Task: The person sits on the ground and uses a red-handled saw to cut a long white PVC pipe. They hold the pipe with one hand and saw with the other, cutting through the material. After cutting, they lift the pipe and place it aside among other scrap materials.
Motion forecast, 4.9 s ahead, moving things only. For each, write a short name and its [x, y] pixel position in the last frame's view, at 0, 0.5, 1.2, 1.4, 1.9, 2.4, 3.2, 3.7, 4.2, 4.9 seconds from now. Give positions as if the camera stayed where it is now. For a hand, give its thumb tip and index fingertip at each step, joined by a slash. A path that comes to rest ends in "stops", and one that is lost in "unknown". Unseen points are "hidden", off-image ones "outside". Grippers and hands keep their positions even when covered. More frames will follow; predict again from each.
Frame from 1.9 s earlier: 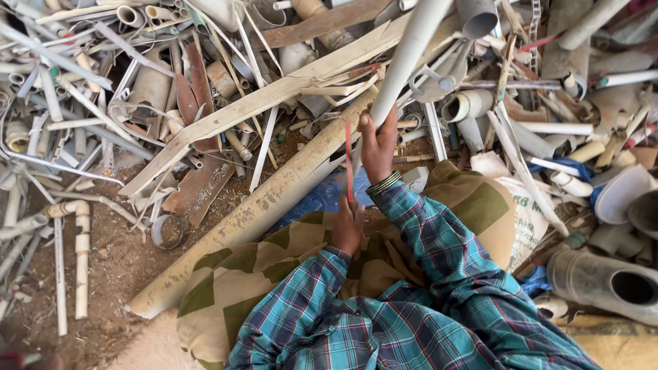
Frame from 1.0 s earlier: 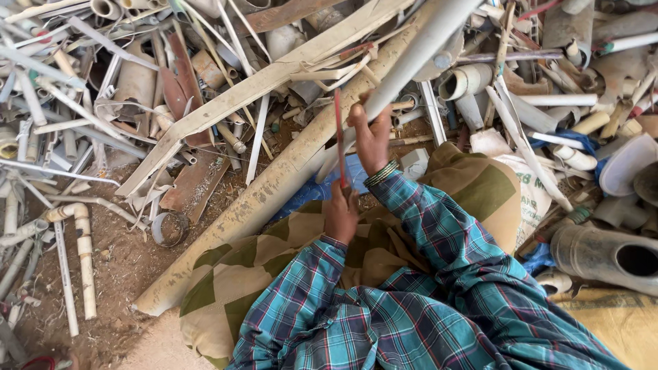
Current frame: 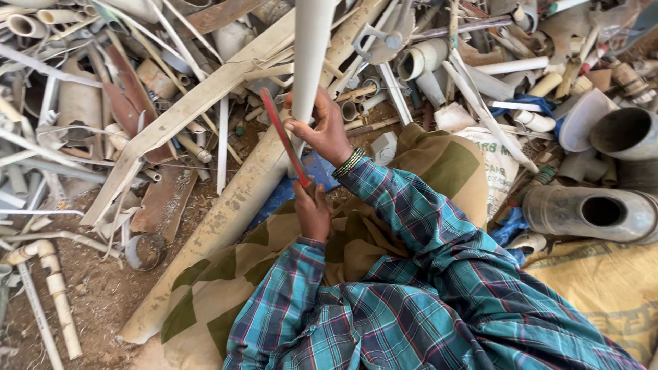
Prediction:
long grey-white PVC pipe: [307, 72] [339, 78] [333, 73] [339, 75] [351, 67] [373, 60] [355, 65] [367, 70] [372, 76] [363, 61]
red saw blade: [285, 139] [304, 142] [299, 152] [302, 152] [301, 171] [310, 161] [310, 141] [322, 148] [323, 158] [303, 167]
left hand: [320, 190]/[309, 184] [330, 191]/[315, 185] [328, 195]/[314, 191] [327, 195]/[314, 190] [322, 198]/[310, 194] [333, 199]/[320, 195] [338, 191]/[325, 186] [345, 194]/[333, 189] [344, 195]/[330, 186] [329, 196]/[314, 191]
right hand: [285, 125]/[290, 102] [312, 106]/[316, 97] [320, 112]/[310, 100] [314, 116]/[314, 102] [314, 112]/[313, 109] [336, 92]/[338, 92] [316, 118]/[319, 105] [328, 101]/[329, 99] [338, 97]/[342, 91] [349, 81]/[337, 77]

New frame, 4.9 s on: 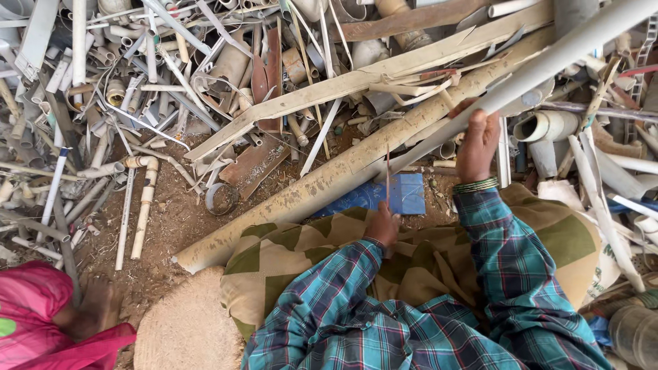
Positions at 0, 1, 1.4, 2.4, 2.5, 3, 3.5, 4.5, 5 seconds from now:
long grey-white PVC pipe: [502, 95] [512, 114] [524, 113] [527, 104] [529, 106] [519, 96] [509, 104] [532, 98] [533, 102]
red saw blade: [388, 177] [407, 172] [408, 175] [409, 167] [420, 161] [430, 163] [423, 168] [399, 182] [401, 180]
left hand: [400, 213]/[388, 202] [414, 212]/[403, 198] [413, 214]/[403, 204] [412, 214]/[402, 207] [425, 216]/[413, 208] [429, 214]/[419, 206] [420, 213]/[411, 203] [410, 212]/[400, 205] [413, 214]/[402, 205]
right hand: [482, 108]/[467, 102] [473, 107]/[479, 114] [514, 107]/[506, 103] [499, 109]/[497, 105] [501, 113]/[503, 106] [502, 118]/[478, 112] [475, 112]/[476, 112] [512, 109]/[523, 89] [503, 106]/[543, 90]

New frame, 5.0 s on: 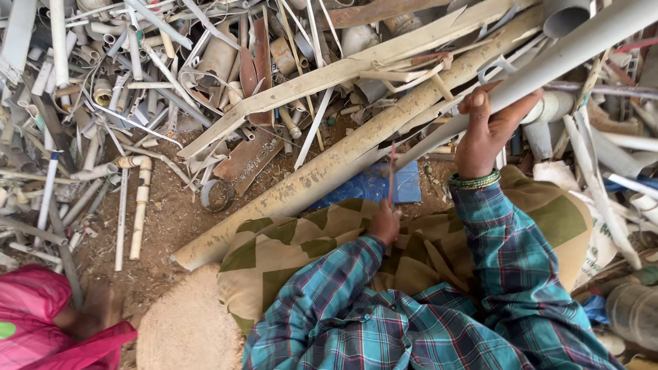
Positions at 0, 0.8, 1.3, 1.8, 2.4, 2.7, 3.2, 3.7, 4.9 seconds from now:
long grey-white PVC pipe: [514, 88] [516, 92] [522, 91] [510, 90] [515, 88] [519, 96] [504, 95] [504, 96] [504, 101]
red saw blade: [392, 173] [406, 180] [393, 181] [389, 180] [397, 168] [393, 182] [383, 185] [384, 189] [428, 146]
left hand: [404, 206]/[394, 198] [415, 214]/[405, 205] [406, 213]/[397, 203] [397, 208]/[387, 200] [402, 206]/[392, 193] [409, 213]/[396, 203] [395, 206]/[384, 199] [398, 210]/[385, 201] [423, 210]/[417, 195]
right hand: [484, 93]/[524, 75] [502, 103]/[494, 89] [506, 93]/[503, 81] [482, 103]/[482, 89] [497, 93]/[494, 80] [502, 98]/[499, 88] [486, 105]/[479, 97] [485, 107]/[481, 96] [478, 119]/[475, 105]

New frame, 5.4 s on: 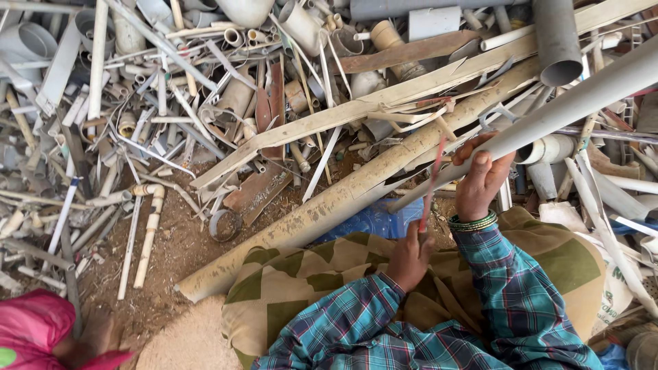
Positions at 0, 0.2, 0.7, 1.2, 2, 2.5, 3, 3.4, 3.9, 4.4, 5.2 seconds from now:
long grey-white PVC pipe: [514, 136] [525, 135] [523, 132] [531, 129] [540, 127] [539, 124] [543, 126] [540, 125] [540, 131] [552, 129] [538, 134]
red saw blade: [432, 187] [396, 216] [402, 207] [408, 200] [401, 215] [399, 217] [397, 214] [398, 217] [405, 221] [404, 215] [431, 185]
left hand: [428, 242]/[420, 227] [409, 242]/[398, 235] [410, 239]/[399, 232] [411, 240]/[402, 232] [408, 244]/[399, 233] [408, 246]/[396, 233] [404, 241]/[395, 230] [405, 243]/[396, 230] [417, 250]/[406, 238] [408, 245]/[398, 234] [424, 233]/[416, 222]
right hand: [485, 153]/[484, 139] [496, 148]/[493, 139] [486, 154]/[483, 141] [494, 151]/[488, 139] [501, 146]/[495, 139] [502, 146]/[495, 135] [501, 146]/[498, 137] [498, 150]/[495, 138] [506, 146]/[501, 139] [521, 141]/[518, 133] [503, 148]/[500, 139]

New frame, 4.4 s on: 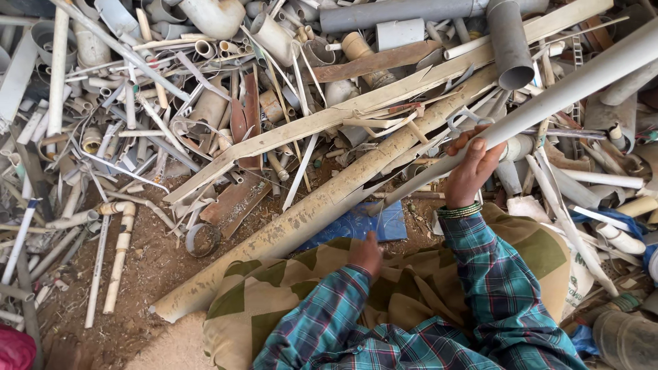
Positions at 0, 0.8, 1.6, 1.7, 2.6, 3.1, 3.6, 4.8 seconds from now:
long grey-white PVC pipe: [508, 125] [496, 131] [490, 125] [474, 121] [447, 115] [456, 120] [449, 126] [469, 133]
red saw blade: [379, 214] [404, 183] [400, 181] [405, 184] [381, 196] [385, 201] [382, 205] [397, 195]
left hand: [385, 243]/[375, 232] [399, 230]/[391, 220] [399, 235]/[392, 229] [410, 235]/[399, 221] [391, 236]/[380, 226] [395, 241]/[385, 229] [394, 238]/[383, 230] [402, 235]/[393, 221]
right hand: [481, 138]/[478, 130] [465, 145]/[462, 137] [461, 142]/[459, 130] [448, 137]/[449, 122] [422, 144]/[422, 126] [418, 144]/[419, 145] [410, 152]/[420, 141] [461, 151]/[443, 135]

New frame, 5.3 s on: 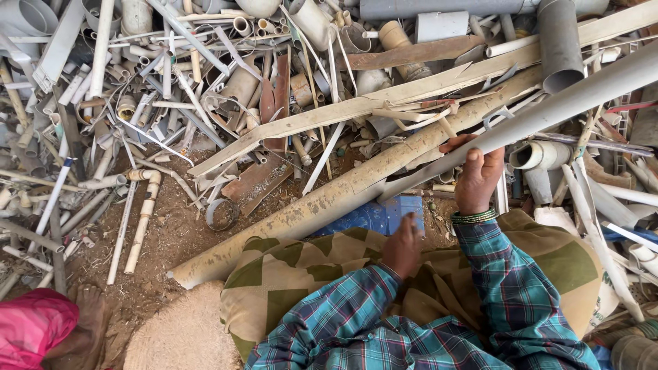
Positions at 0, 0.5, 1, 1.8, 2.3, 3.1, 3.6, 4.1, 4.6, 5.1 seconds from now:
long grey-white PVC pipe: [510, 132] [510, 134] [524, 147] [518, 145] [515, 149] [478, 143] [486, 135] [504, 141] [512, 143] [513, 139]
red saw blade: [419, 193] [416, 193] [400, 199] [436, 185] [426, 195] [410, 169] [428, 162] [449, 170] [426, 193] [426, 193]
left hand: [417, 229]/[412, 214] [416, 231]/[407, 217] [412, 232]/[402, 217] [429, 236]/[421, 218] [426, 237]/[416, 218] [412, 228]/[402, 215] [421, 231]/[413, 211] [433, 236]/[426, 220] [424, 232]/[417, 221] [425, 235]/[418, 223]
right hand: [476, 149]/[473, 139] [473, 147]/[471, 144] [484, 134]/[491, 146] [477, 136]/[485, 147] [482, 135]/[489, 143] [481, 153]/[462, 142] [467, 141]/[479, 129] [492, 133]/[497, 130] [531, 146]/[512, 133] [509, 134]/[516, 119]

